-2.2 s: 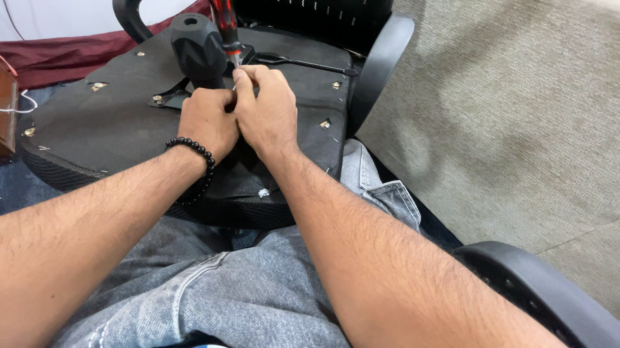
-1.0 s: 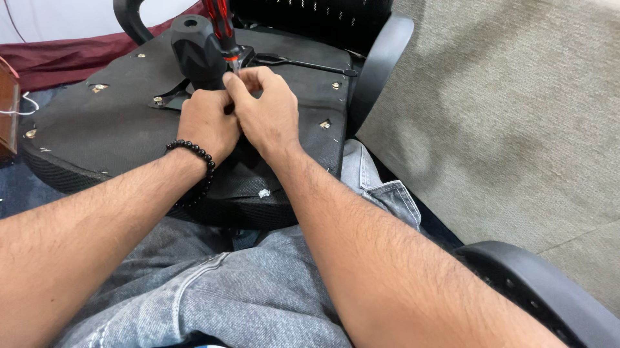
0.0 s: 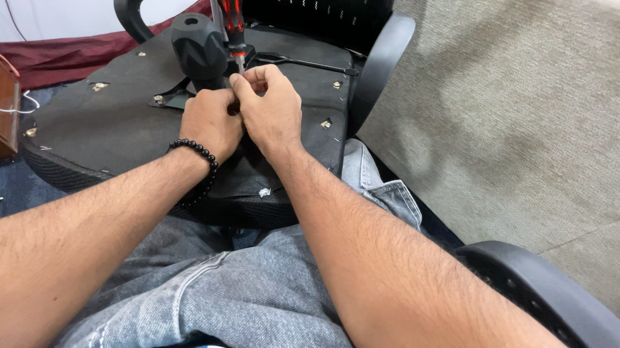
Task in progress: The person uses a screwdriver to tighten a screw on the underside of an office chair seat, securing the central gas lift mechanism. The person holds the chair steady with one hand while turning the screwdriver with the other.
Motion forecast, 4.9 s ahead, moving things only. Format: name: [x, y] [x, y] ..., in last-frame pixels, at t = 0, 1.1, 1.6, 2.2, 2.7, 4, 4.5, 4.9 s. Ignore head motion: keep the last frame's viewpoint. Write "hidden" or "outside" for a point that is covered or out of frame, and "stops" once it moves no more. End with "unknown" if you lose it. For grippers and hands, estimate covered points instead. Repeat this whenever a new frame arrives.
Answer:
red and black screwdriver: [237, 45] [240, 50] [242, 52] [242, 52] [239, 50] [249, 50] stops

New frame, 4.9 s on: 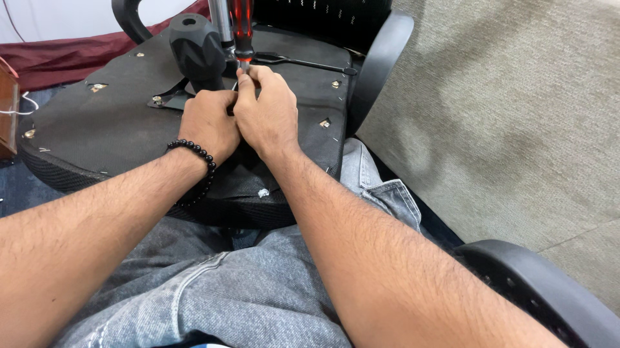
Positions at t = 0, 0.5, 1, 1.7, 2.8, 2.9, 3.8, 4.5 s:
red and black screwdriver: [243, 49] [242, 50] [243, 50] [247, 49] [238, 50] [238, 51] [248, 51] [258, 53]

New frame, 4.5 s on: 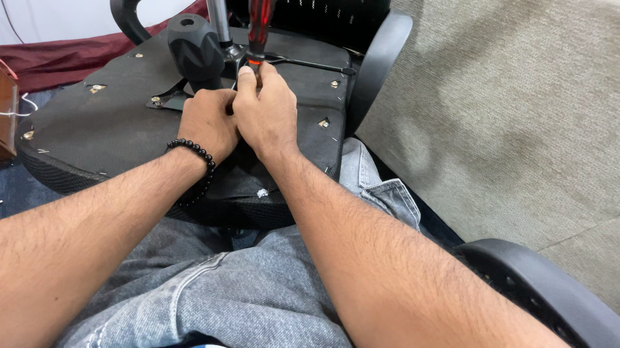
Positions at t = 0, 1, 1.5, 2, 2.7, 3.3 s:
red and black screwdriver: [256, 52] [257, 53] [250, 51] [242, 50] stops

